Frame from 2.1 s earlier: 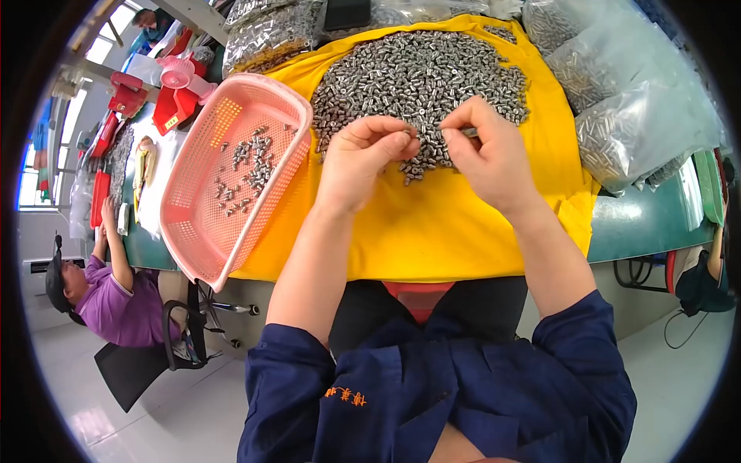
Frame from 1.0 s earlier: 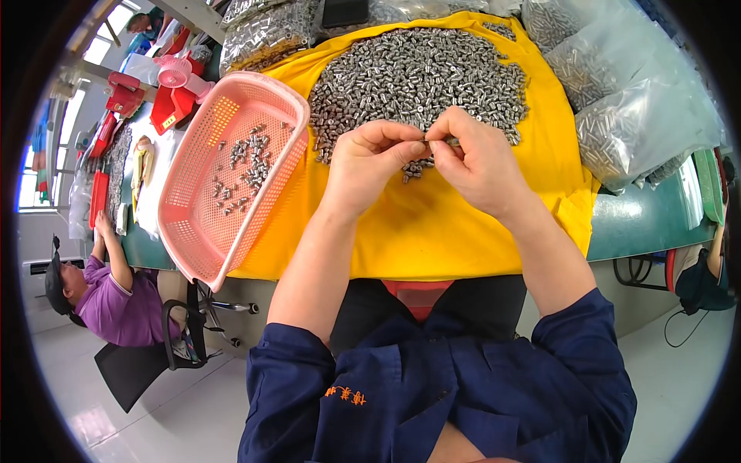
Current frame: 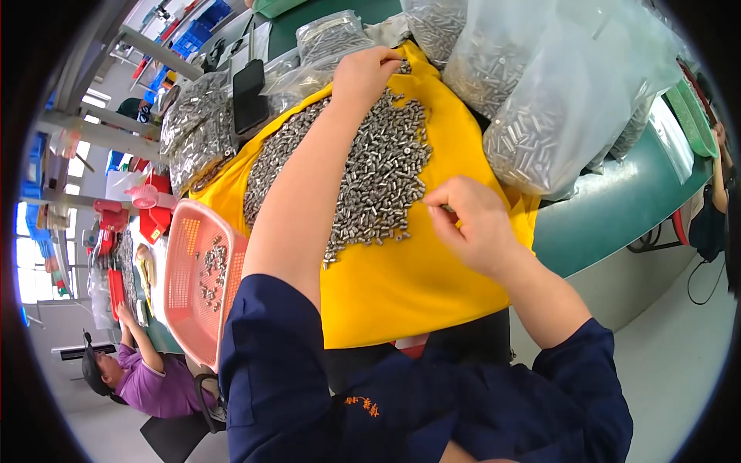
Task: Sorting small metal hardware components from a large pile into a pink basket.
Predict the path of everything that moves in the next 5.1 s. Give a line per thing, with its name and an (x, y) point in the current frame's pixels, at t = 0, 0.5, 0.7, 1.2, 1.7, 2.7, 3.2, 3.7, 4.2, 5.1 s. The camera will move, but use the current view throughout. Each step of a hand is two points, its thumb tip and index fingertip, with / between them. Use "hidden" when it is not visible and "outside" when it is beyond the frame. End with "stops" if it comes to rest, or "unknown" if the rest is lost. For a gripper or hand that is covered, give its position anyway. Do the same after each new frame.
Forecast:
thin metal pin tool: (447, 208) (455, 189) (387, 211) (332, 229) (338, 217) (339, 218) (339, 219) (339, 224) (341, 223) (343, 211)
small metal cylinder: hidden hidden hidden (309, 262) (301, 216) (332, 223) (315, 224) (320, 225) (321, 227) hidden
left hand: (398, 61)/(396, 56) (300, 204)/(300, 192) (305, 258)/(299, 246) (303, 266)/(301, 257) (296, 221)/(297, 206) (330, 232)/(329, 219) (303, 226)/(306, 210) (311, 230)/(313, 217) (314, 232)/(314, 221) (311, 262)/(314, 258)
right hand: (436, 208)/(435, 202) (438, 190)/(438, 184) (369, 217)/(365, 209) (324, 236)/(324, 229) (324, 223)/(325, 216) (331, 229)/(333, 224) (328, 228)/(327, 220) (328, 229)/(328, 224) (328, 228)/(327, 223) (329, 221)/(324, 216)

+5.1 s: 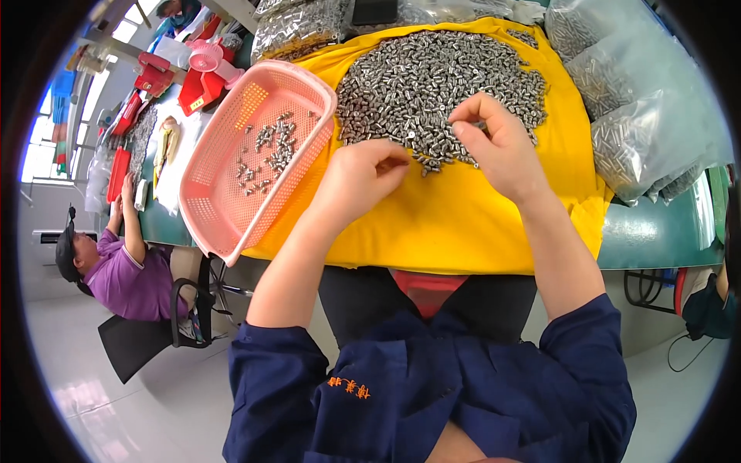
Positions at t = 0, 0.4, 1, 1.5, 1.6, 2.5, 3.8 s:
thin metal pin tool: (477, 125) (468, 135) (454, 142) (470, 134) (468, 134) (493, 118) (466, 137)
small metal cylinder: (408, 161) (440, 138) (435, 141) (428, 131) (427, 131) hidden hidden
left hand: (400, 169)/(404, 166) (430, 144)/(434, 130) (430, 146)/(434, 136) (418, 134)/(427, 121) (416, 134)/(425, 122) (367, 118)/(364, 103) (428, 145)/(428, 131)
right hand: (457, 129)/(454, 123) (454, 139)/(455, 133) (448, 143)/(451, 140) (455, 135)/(455, 130) (453, 137)/(453, 131) (472, 116)/(473, 113) (455, 141)/(451, 133)

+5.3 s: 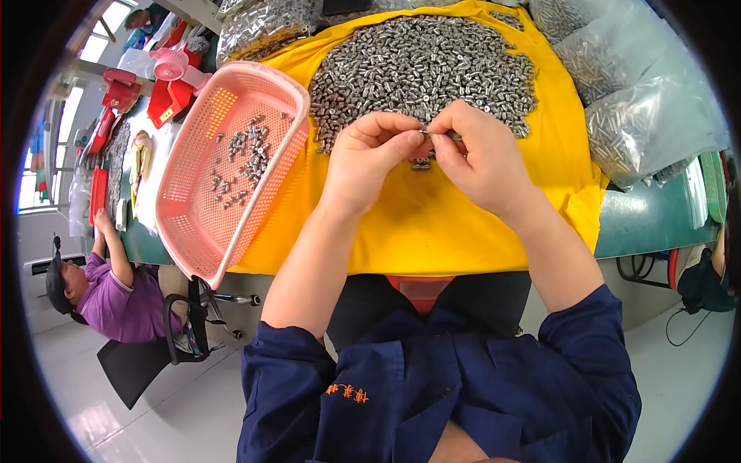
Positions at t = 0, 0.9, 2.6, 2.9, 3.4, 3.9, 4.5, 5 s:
thin metal pin tool: (453, 135) (486, 102) (451, 137) (444, 136) (459, 129) (448, 137) (446, 134) (456, 129)
left hand: (412, 135)/(414, 123) (389, 159)/(390, 148) (416, 140)/(420, 128) (421, 140)/(425, 127) (410, 131)/(412, 117) (421, 139)/(419, 128) (414, 137)/(413, 124) (401, 126)/(409, 117)
right hand: (440, 136)/(442, 134) (462, 98)/(461, 94) (441, 138)/(441, 134) (438, 136)/(441, 132) (442, 134)/(444, 125) (438, 139)/(442, 134) (439, 136)/(441, 130) (439, 131)/(438, 126)

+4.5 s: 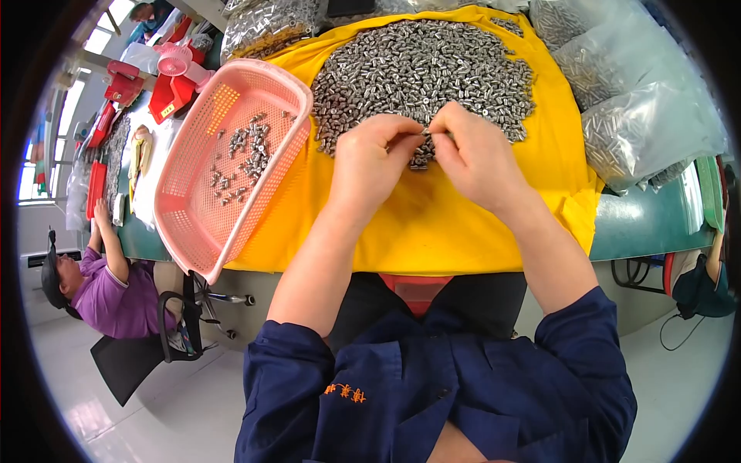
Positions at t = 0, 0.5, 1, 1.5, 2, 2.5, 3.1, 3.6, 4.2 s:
thin metal pin tool: (447, 135) (457, 130) (454, 136) (484, 110) (476, 107) (470, 114) (452, 133) (451, 137) (443, 140)
small metal cylinder: hidden hidden hidden hidden hidden (396, 152) (422, 139) stops
left hand: (415, 138)/(415, 126) (403, 126)/(411, 118) (415, 134)/(419, 123) (332, 135)/(331, 121) (377, 153)/(379, 142) (391, 156)/(391, 147) (421, 145)/(417, 135) stops
right hand: (440, 137)/(442, 131) (441, 132)/(440, 127) (440, 135)/(443, 132) (459, 109)/(460, 107) (452, 106)/(452, 104) (448, 114)/(449, 112) (438, 140)/(436, 134) (441, 143)/(439, 139) (433, 140)/(436, 135)

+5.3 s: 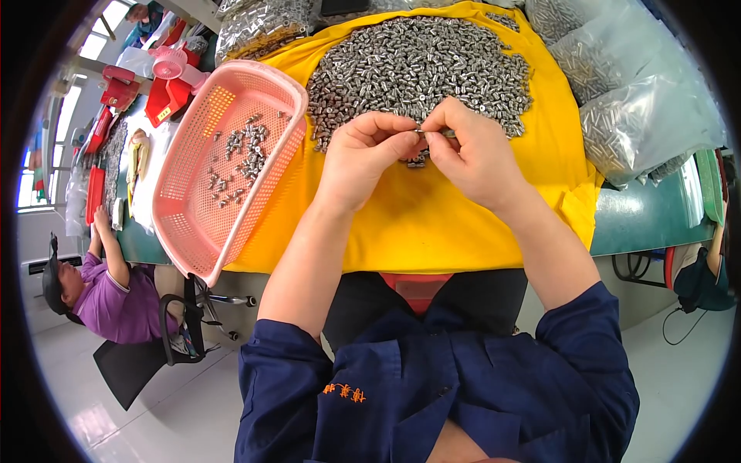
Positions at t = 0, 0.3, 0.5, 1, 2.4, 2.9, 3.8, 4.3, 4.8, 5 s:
thin metal pin tool: (447, 133) (445, 129) (478, 105) hidden (452, 120) hidden hidden hidden hidden hidden
small metal cylinder: hidden hidden hidden hidden (419, 123) (393, 120) hidden hidden hidden hidden
left hand: (408, 136)/(411, 123) (408, 136)/(407, 123) (281, 119)/(275, 108) (394, 157)/(395, 150) (412, 128)/(415, 112) (387, 128)/(393, 116) (450, 227)/(455, 216) (430, 207)/(431, 203) (399, 136)/(398, 129) (371, 144)/(373, 137)
right hand: (434, 133)/(435, 130) (430, 131)/(430, 126) (454, 103)/(454, 102) (448, 105)/(447, 98) (437, 124)/(435, 118) (412, 128)/(421, 127) (484, 258)/(492, 254) (454, 225)/(460, 220) (416, 133)/(421, 129) (388, 137)/(391, 133)

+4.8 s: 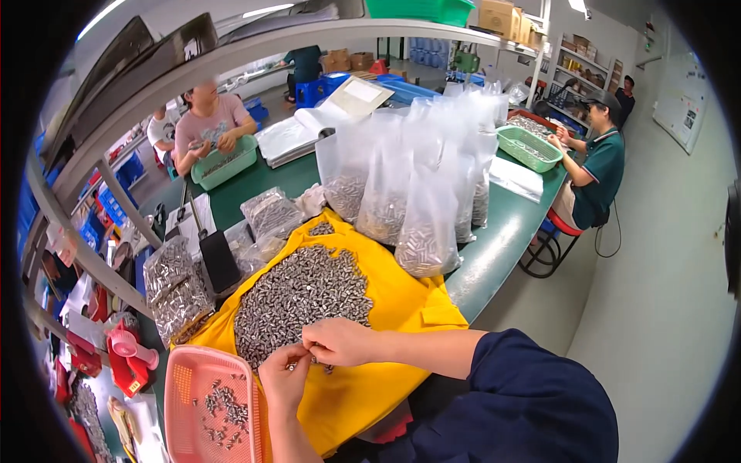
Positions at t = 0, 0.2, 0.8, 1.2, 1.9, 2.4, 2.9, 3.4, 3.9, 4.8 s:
thin metal pin tool: hidden hidden (322, 335) (322, 334) (322, 330) (323, 333) (325, 310) (324, 311) (321, 329) hidden
small metal cylinder: hidden hidden hidden hidden hidden hidden hidden (296, 364) (306, 346) (310, 346)
left hand: (306, 355)/(303, 351) (295, 368)/(293, 363) (310, 349)/(303, 341) (311, 346)/(307, 338) (296, 346)/(294, 337) (305, 347)/(302, 337) (221, 389)/(214, 382) (297, 370)/(289, 369) (304, 352)/(300, 349) (312, 350)/(309, 343)
right hand: (313, 349)/(313, 345) (301, 360)/(301, 356) (317, 342)/(315, 336) (319, 339)/(318, 335) (315, 337)/(312, 333) (317, 338)/(316, 335) (313, 318)/(313, 315) (311, 319)/(311, 315) (313, 339)/(311, 337) (317, 344)/(316, 341)

